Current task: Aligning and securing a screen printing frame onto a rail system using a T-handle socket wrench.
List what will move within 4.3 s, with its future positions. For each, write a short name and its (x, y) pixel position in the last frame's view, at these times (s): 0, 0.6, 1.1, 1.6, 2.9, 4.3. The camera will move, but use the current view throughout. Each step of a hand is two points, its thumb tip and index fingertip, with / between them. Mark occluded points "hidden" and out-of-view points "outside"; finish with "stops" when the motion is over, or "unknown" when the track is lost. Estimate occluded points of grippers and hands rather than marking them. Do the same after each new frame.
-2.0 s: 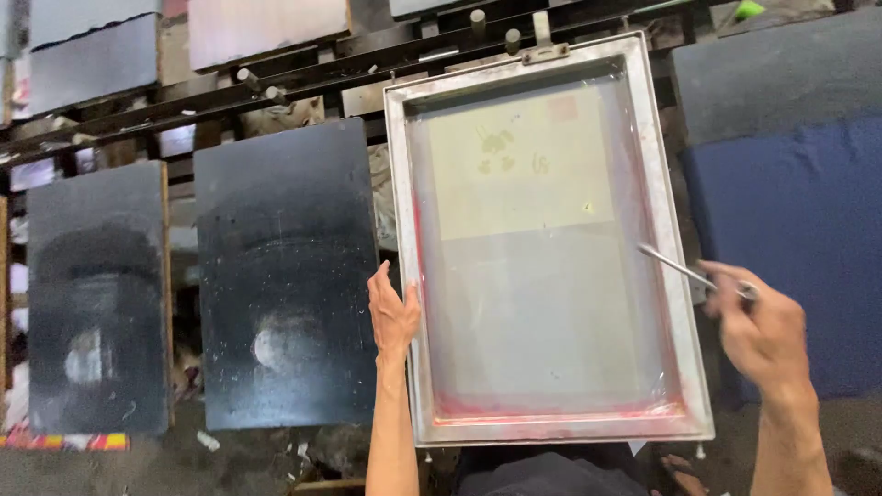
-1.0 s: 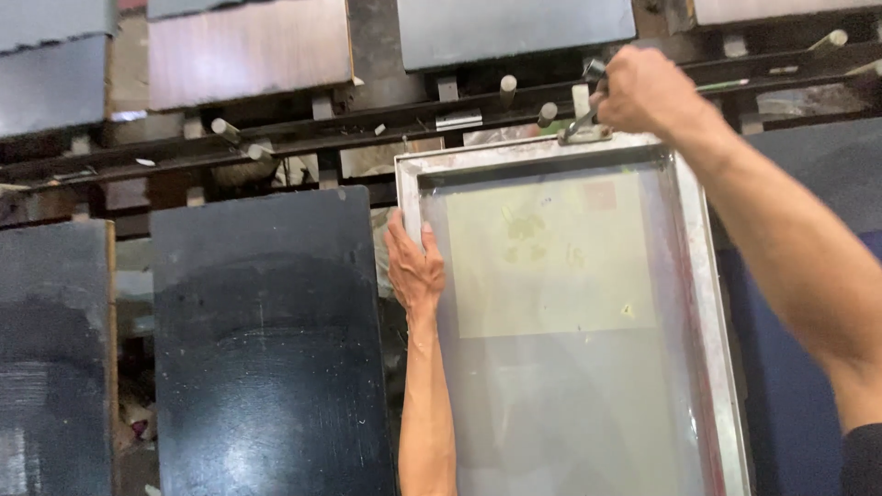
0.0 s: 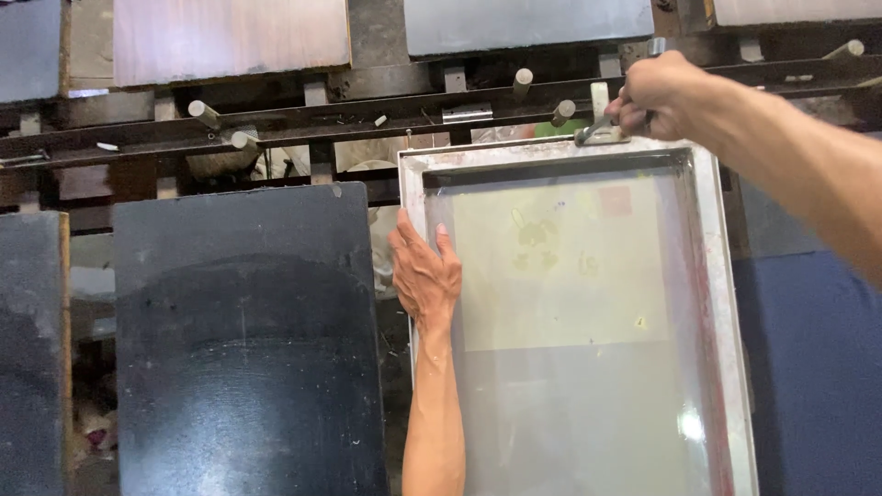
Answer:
aluminium screen printing frame: (573, 338) (541, 303) (473, 380) outside hidden hidden
left hand: (438, 226)/(402, 211) (447, 229)/(405, 210) (467, 232)/(425, 210) (456, 316)/(418, 286) outside (486, 474)/(491, 470)
right hand: (632, 94)/(618, 110) (619, 121)/(642, 127) unknown

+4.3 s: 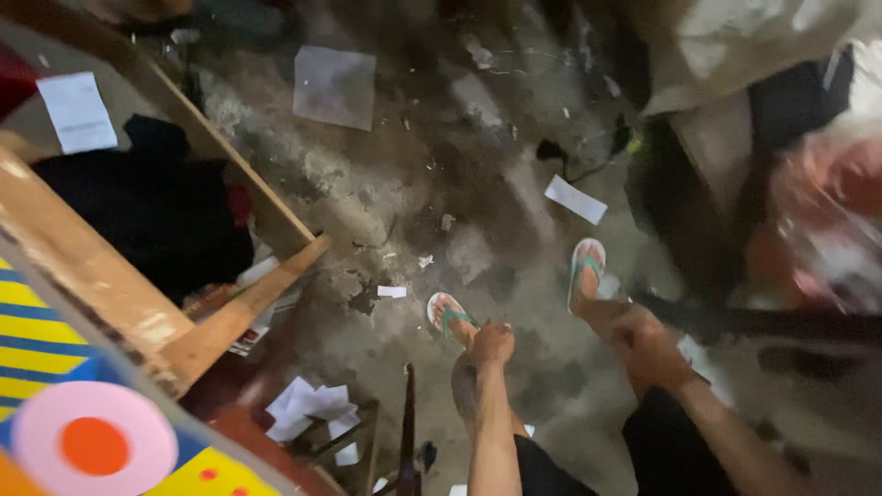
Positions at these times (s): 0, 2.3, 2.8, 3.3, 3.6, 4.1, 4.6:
small metal spanner: hidden (452, 233) hidden hidden hidden hidden outside
left hand: (505, 322)/(502, 325) (465, 237)/(451, 243) (470, 264)/(455, 273) unknown

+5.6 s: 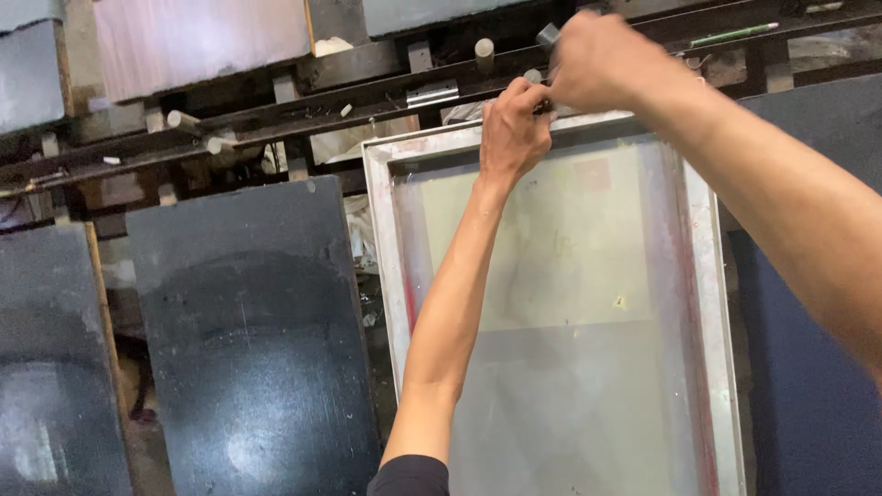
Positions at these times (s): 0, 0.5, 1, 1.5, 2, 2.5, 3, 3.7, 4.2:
T-handle socket wrench: (549, 62) (584, 58) (558, 55) (565, 51) (568, 61) (544, 103) (561, 97) (545, 108) (638, 56)
left hand: (549, 114)/(552, 105) (552, 103)/(555, 102) (541, 108)/(544, 108) (553, 107)/(549, 102) (550, 108)/(552, 100) (559, 109)/(551, 100) (553, 106)/(550, 105) (558, 108)/(552, 109) (609, 94)/(612, 87)
right hand: (582, 77)/(590, 91) (555, 66)/(601, 6) (557, 76)/(563, 19) (543, 54)/(562, 59) (580, 69)/(553, 55) (555, 90)/(575, 95) (534, 52)/(602, 37) (578, 80)/(595, 94) (630, 38)/(666, 74)

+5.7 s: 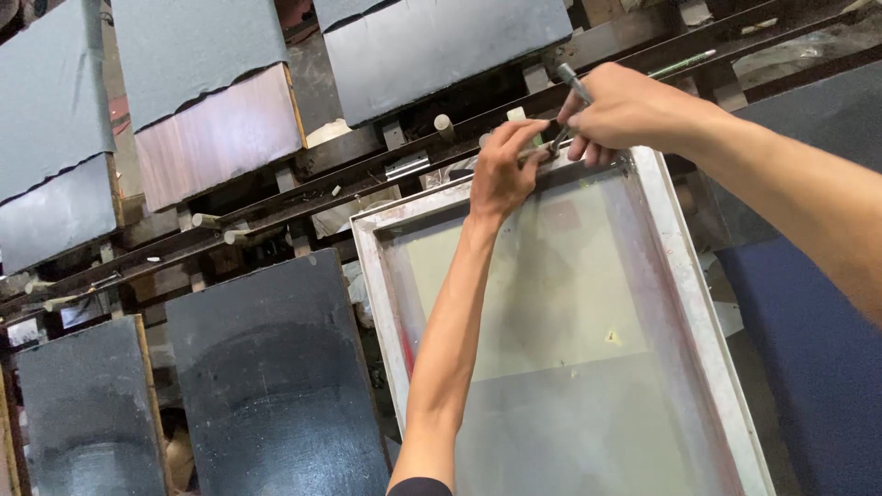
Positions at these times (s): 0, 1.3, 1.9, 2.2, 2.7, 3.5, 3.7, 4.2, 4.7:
T-handle socket wrench: (571, 113) (498, 152) (545, 117) (525, 134) (558, 160) (565, 133) (520, 146) (487, 140) (477, 149)
left hand: (546, 156)/(545, 130) (502, 181)/(483, 157) (502, 184)/(488, 163) (499, 180)/(490, 164) (499, 164)/(497, 168) (497, 176)/(497, 169) (495, 179)/(483, 152) (489, 182)/(455, 178) (484, 187)/(454, 177)
right hand: (589, 119)/(564, 134) (525, 151)/(539, 155) (559, 126)/(574, 143) (536, 142)/(547, 152) (571, 157)/(576, 207) (566, 146)/(573, 163) (537, 144)/(540, 150) (495, 132)/(509, 139) (494, 157)/(501, 154)

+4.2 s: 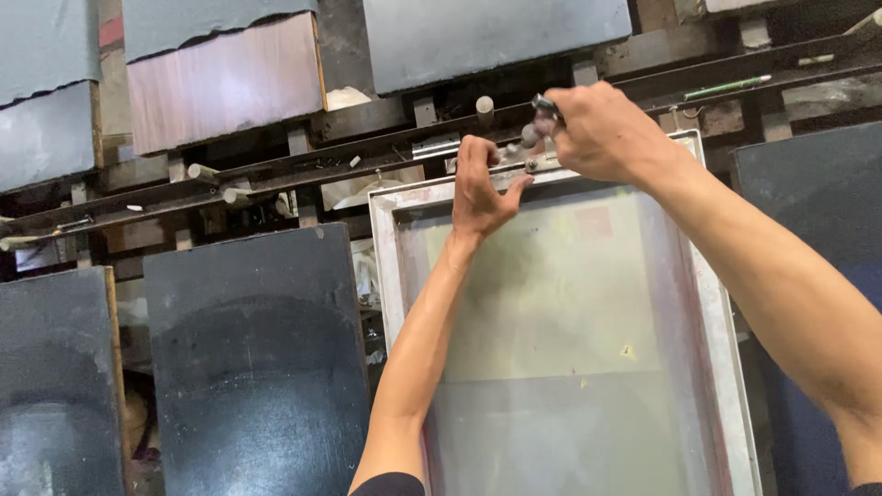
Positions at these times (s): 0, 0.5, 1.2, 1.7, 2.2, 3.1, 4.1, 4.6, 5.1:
T-handle socket wrench: (542, 127) (527, 136) (620, 133) (600, 142) (589, 133) (550, 189) (579, 256) (586, 267) (586, 267)
small metal spanner: (507, 168) (501, 162) (454, 162) (459, 162) (456, 162) (459, 162) hidden hidden hidden
left hand: (529, 173)/(497, 163) (524, 178)/(497, 162) (528, 177)/(519, 171) (531, 178)/(512, 164) (537, 182)/(509, 171) (537, 181)/(515, 172) (535, 183)/(508, 170) (336, 148)/(355, 140) (383, 132)/(390, 131)
right hand: (553, 119)/(565, 129) (542, 147)/(548, 145) (626, 127)/(643, 138) (614, 127)/(631, 135) (598, 117)/(621, 132) (554, 210)/(547, 198) (584, 269)/(587, 267) (480, 162)/(477, 160) (462, 122)/(465, 131)

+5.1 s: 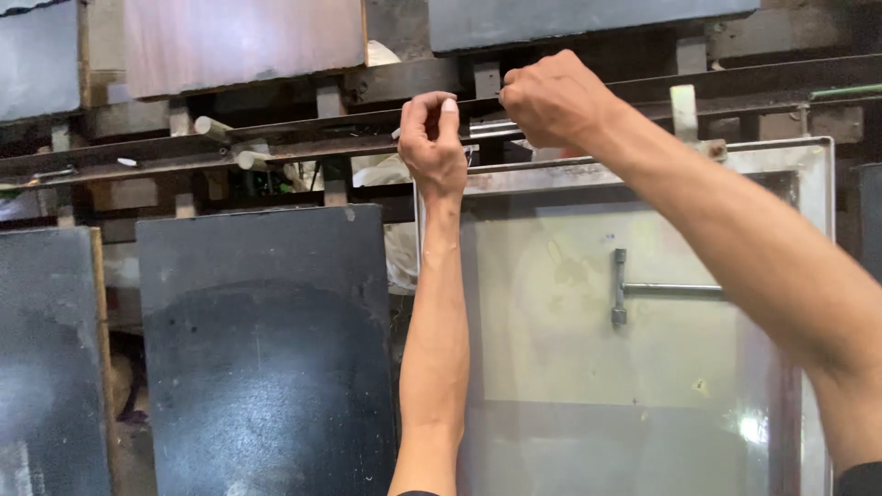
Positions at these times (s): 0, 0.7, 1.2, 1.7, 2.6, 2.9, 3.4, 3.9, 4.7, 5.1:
T-handle socket wrench: (664, 289) (664, 289) (664, 289) (664, 289) (664, 289) (666, 290) (739, 293) (714, 138) (669, 123) (673, 159)
left hand: (445, 104)/(453, 103) (474, 126)/(477, 126) (482, 122)/(475, 121) (483, 122)/(476, 120) (487, 118)/(478, 117) (512, 128)/(514, 123) (635, 175)/(640, 148) (644, 165)/(637, 155) (641, 166)/(642, 148) (653, 158)/(658, 152)
right hand: (532, 100)/(533, 112) (537, 109)/(541, 118) (616, 178)/(623, 156) (638, 175)/(647, 158) (657, 153)/(666, 149) (594, 293)/(652, 293) (817, 286)/(841, 276) (732, 121)/(737, 134) (681, 127)/(691, 150) (689, 127)/(709, 137)

